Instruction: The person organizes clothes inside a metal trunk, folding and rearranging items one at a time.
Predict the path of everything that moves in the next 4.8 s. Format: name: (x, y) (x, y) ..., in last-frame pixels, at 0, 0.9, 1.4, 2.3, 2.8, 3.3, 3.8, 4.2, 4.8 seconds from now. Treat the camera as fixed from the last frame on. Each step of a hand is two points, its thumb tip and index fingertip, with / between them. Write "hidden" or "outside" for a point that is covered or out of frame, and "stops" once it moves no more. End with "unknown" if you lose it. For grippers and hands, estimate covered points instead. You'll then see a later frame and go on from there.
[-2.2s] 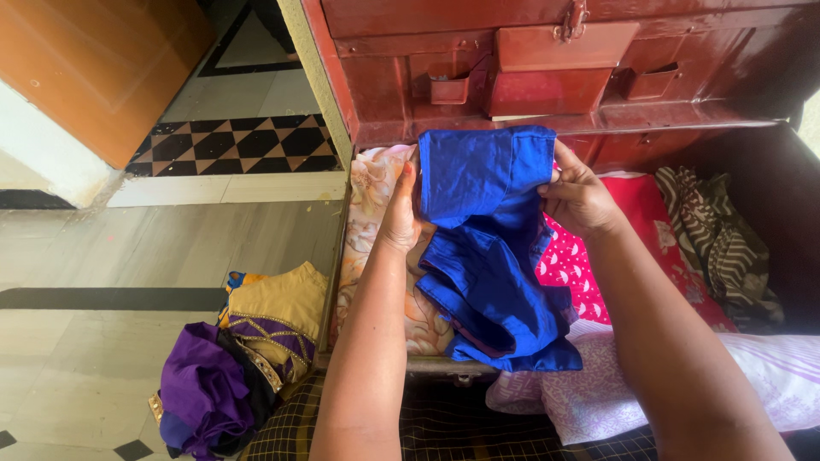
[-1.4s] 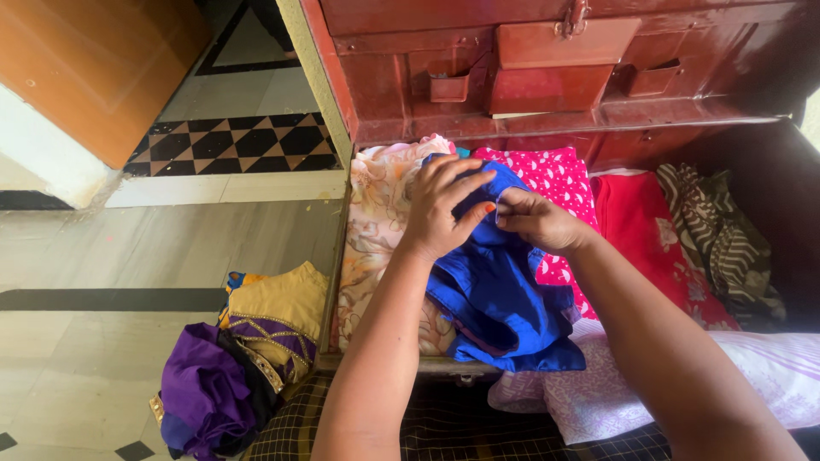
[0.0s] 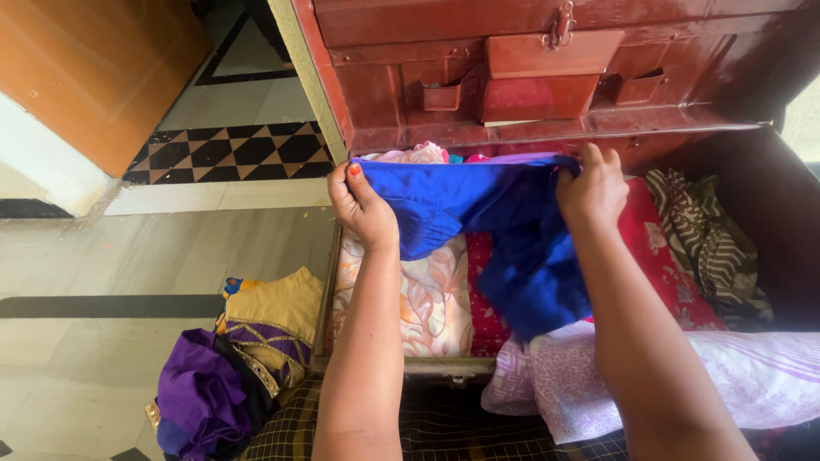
royal blue satin blouse: (493, 218) (441, 212) (491, 230) (461, 215) (467, 201) (470, 202) (468, 201) (467, 205) (464, 211)
left hand: (351, 169)/(353, 164) (325, 173)/(321, 168) (493, 224)/(490, 189) (488, 208)/(484, 191) (433, 172)/(432, 166) (457, 185)/(454, 177) (430, 170)/(428, 158) (419, 168)/(419, 159) (441, 171)/(439, 169)
right hand: (564, 175)/(573, 154) (556, 162)/(565, 160) (490, 218)/(483, 206) (490, 212)/(489, 202) (551, 155)/(545, 160) (564, 148)/(551, 158) (546, 182)/(553, 142) (544, 189)/(547, 148) (580, 152)/(590, 145)

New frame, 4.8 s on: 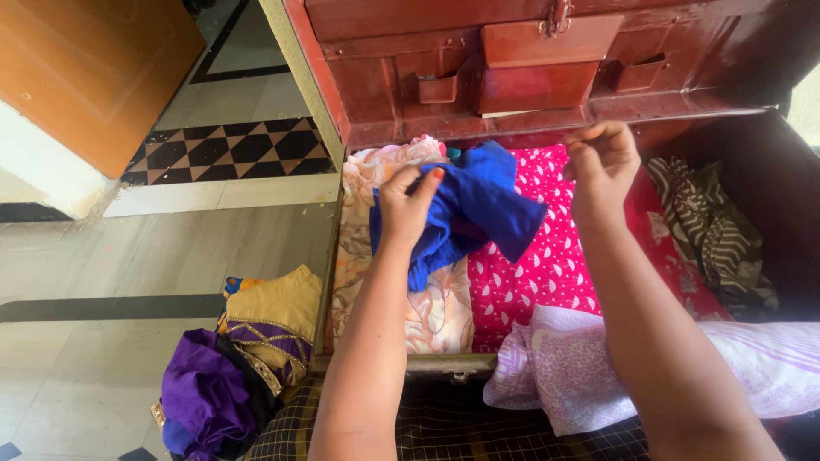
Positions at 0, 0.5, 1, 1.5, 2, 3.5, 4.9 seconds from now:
royal blue satin blouse: (461, 207) (470, 221) (495, 173) (448, 172) (518, 348) (558, 334) (525, 321)
left hand: (436, 168)/(434, 165) (474, 192)/(470, 174) (424, 181)/(415, 158) (204, 95)/(239, 83) (210, 153)/(273, 131) (561, 214)/(509, 183) (403, 225)/(401, 198)
right hand: (578, 144)/(588, 137) (494, 210)/(492, 203) (565, 142)/(565, 132) (696, 42)/(717, 27) (748, 44)/(715, 13) (594, 240)/(587, 181) (616, 172)/(620, 146)

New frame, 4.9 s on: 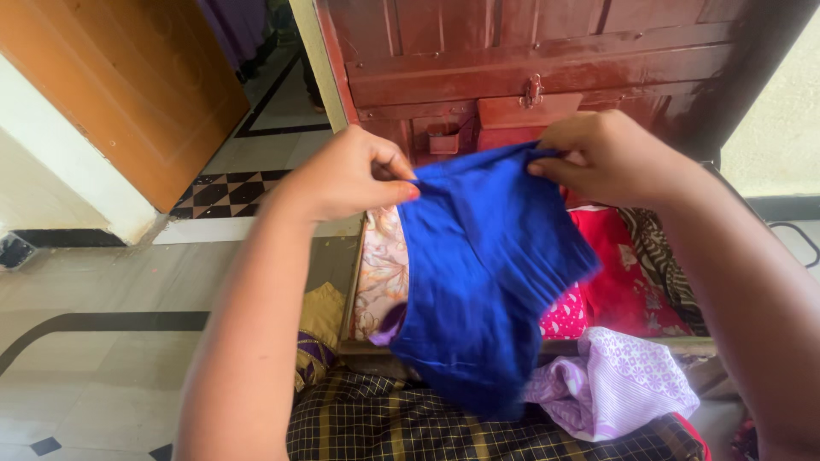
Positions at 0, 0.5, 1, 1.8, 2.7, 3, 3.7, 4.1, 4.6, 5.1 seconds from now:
royal blue satin blouse: (487, 262) (462, 209) (508, 197) (483, 180) (462, 260) (465, 261) (466, 260) (465, 258) (461, 257) (408, 262)
left hand: (414, 198)/(413, 185) (396, 175)/(387, 166) (460, 287)/(466, 285) (371, 243)/(367, 223) (446, 266)/(415, 232) (449, 270)/(418, 236) (456, 282)/(419, 236) (456, 264)/(421, 232) (462, 293)/(438, 244) (452, 288)/(439, 256)
right hand: (537, 173)/(541, 160) (508, 92)/(501, 75) (554, 31)/(554, 40) (593, 100)/(601, 93) (541, 256)/(546, 254) (527, 228)/(538, 245) (524, 236)/(530, 238) (526, 227)/(524, 234) (510, 209)/(496, 222) (413, 232)/(407, 235)

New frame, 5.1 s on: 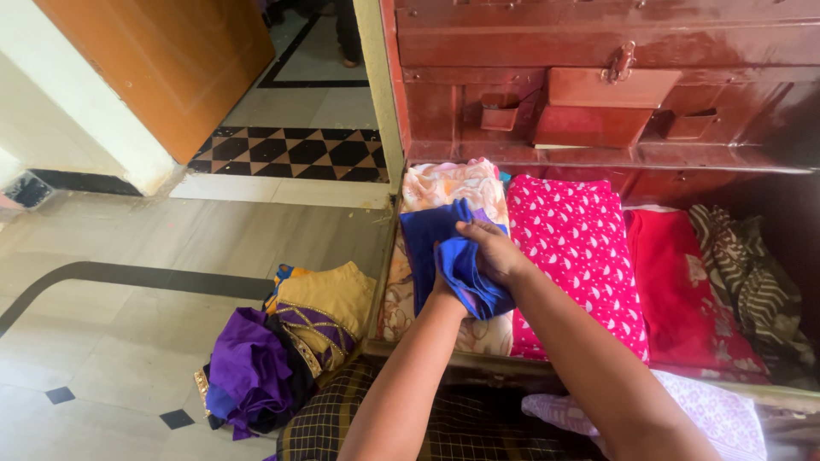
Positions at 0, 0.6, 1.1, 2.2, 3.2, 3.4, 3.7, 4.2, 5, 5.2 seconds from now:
royal blue satin blouse: (451, 256) (464, 255) (456, 256) (476, 253) (583, 181) (566, 175) (557, 173) (511, 206) (510, 205) (525, 195)
left hand: (498, 291)/(485, 252) (520, 349)/(503, 345) (491, 247)/(483, 228) (482, 262)/(466, 218) (487, 264)/(470, 226) (486, 264)/(469, 226) (485, 264)/(468, 226) (484, 261)/(462, 242) (483, 258)/(463, 240) (482, 259)/(466, 232)
right hand: (462, 224)/(455, 226) (460, 261)/(453, 255) (446, 279)/(431, 251) (482, 238)/(485, 243) (588, 188)/(574, 173) (573, 190)/(561, 169) (569, 200)/(546, 179) (532, 219)/(523, 217) (531, 216)/(520, 215) (550, 202)/(534, 198)

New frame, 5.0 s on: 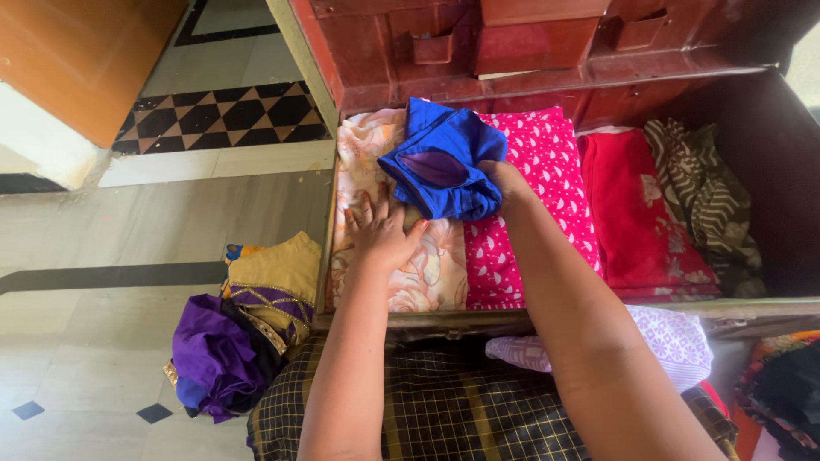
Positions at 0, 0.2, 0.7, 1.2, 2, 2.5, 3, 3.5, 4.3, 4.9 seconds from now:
royal blue satin blouse: (443, 160) (456, 148) (417, 178) (384, 219) (377, 222) (375, 232) (391, 248) stops
lilac and white patterned cloth: (621, 348) (621, 348) (621, 348) (621, 348) (621, 348) (621, 348) (621, 348) (621, 348) (603, 339) (663, 295)
left hand: (425, 220)/(404, 204) (423, 222)/(406, 195) (423, 217)/(398, 202) (411, 214)/(392, 207) (391, 353)/(381, 330) outside/(251, 429) outside (304, 451)/outside (537, 373)/(533, 347) (521, 383)/(513, 376)
right hand: (473, 166)/(463, 167) (490, 149)/(473, 147) (455, 174)/(434, 164) (409, 195)/(407, 165) (386, 232)/(375, 202) (390, 235)/(378, 208) (468, 276)/(447, 241) (666, 347)/(641, 293) (598, 365)/(612, 334) outside/(795, 206)

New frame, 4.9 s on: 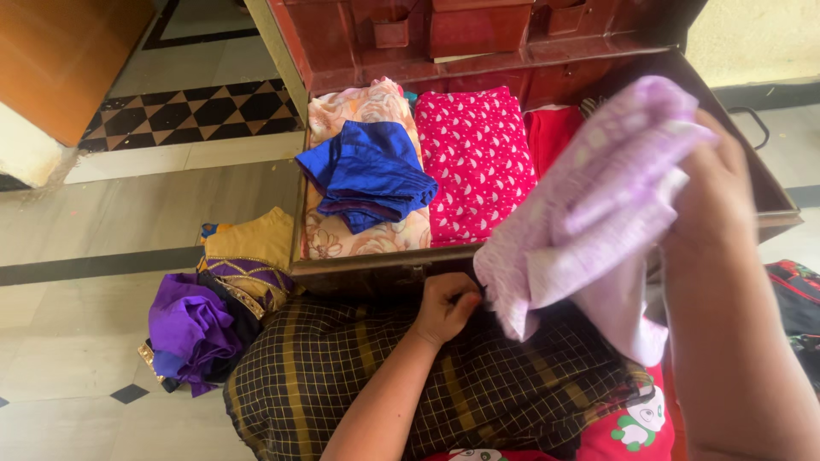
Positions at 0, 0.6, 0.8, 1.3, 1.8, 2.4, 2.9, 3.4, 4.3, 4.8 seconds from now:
lilac and white patterned cloth: (589, 218) (500, 248) (498, 249) (515, 253) (513, 230) (558, 241) (484, 223) (452, 191) (447, 218) (449, 232)
left hand: (480, 296)/(475, 299) (469, 260)/(434, 224) (460, 254)/(451, 242) (450, 260)/(452, 252) (494, 279)/(485, 259) (305, 218)/(319, 183) (338, 117)/(360, 81) (340, 110)/(338, 101) (385, 187)/(388, 180) (391, 243)/(365, 190)
right hand: (675, 129)/(653, 111) (517, 188)/(500, 182) (513, 187)/(499, 181) (465, 270)/(448, 232) (534, 199)/(545, 169) (726, 107)/(766, 79) (581, 57)/(608, 21) (512, 75)/(518, 60) (537, 155)/(543, 142) (514, 201)/(515, 163)

